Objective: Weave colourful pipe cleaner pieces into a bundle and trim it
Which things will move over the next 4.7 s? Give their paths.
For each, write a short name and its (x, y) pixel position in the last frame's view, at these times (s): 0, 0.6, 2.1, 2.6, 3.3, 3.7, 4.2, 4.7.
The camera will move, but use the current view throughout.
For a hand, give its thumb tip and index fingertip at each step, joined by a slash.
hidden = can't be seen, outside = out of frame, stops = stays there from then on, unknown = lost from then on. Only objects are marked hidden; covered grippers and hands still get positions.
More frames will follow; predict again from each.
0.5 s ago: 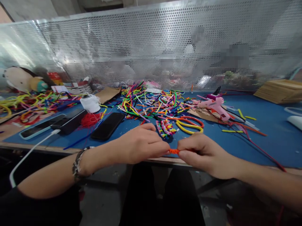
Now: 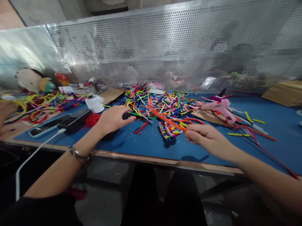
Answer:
orange pipe cleaner: (182, 129) (176, 130) (178, 151) (173, 157) (175, 152) (176, 153) (177, 150) (172, 154)
left hand: (137, 122)/(131, 116) (132, 116)/(129, 105) (177, 149)/(169, 171) (172, 159)/(161, 167) (174, 155)/(167, 169) (174, 156)/(168, 169) (174, 151)/(168, 157) (172, 157)/(167, 175)
right hand: (185, 134)/(194, 144) (180, 133)/(184, 139) (184, 154)/(177, 152) (182, 156)/(184, 163) (186, 152)/(181, 151) (185, 157)/(188, 161) (180, 148)/(187, 161) (180, 156)/(179, 155)

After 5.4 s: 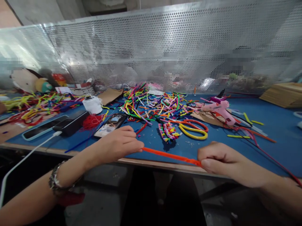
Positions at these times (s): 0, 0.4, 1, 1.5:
orange pipe cleaner: (188, 160) (181, 144) (172, 113) (174, 112)
left hand: (142, 145)/(140, 150) (121, 143)/(121, 148) (105, 131)/(99, 120) (105, 132)/(99, 122)
right hand: (196, 161)/(216, 170) (207, 143)/(213, 154) (189, 118)/(194, 127) (192, 116)/(194, 127)

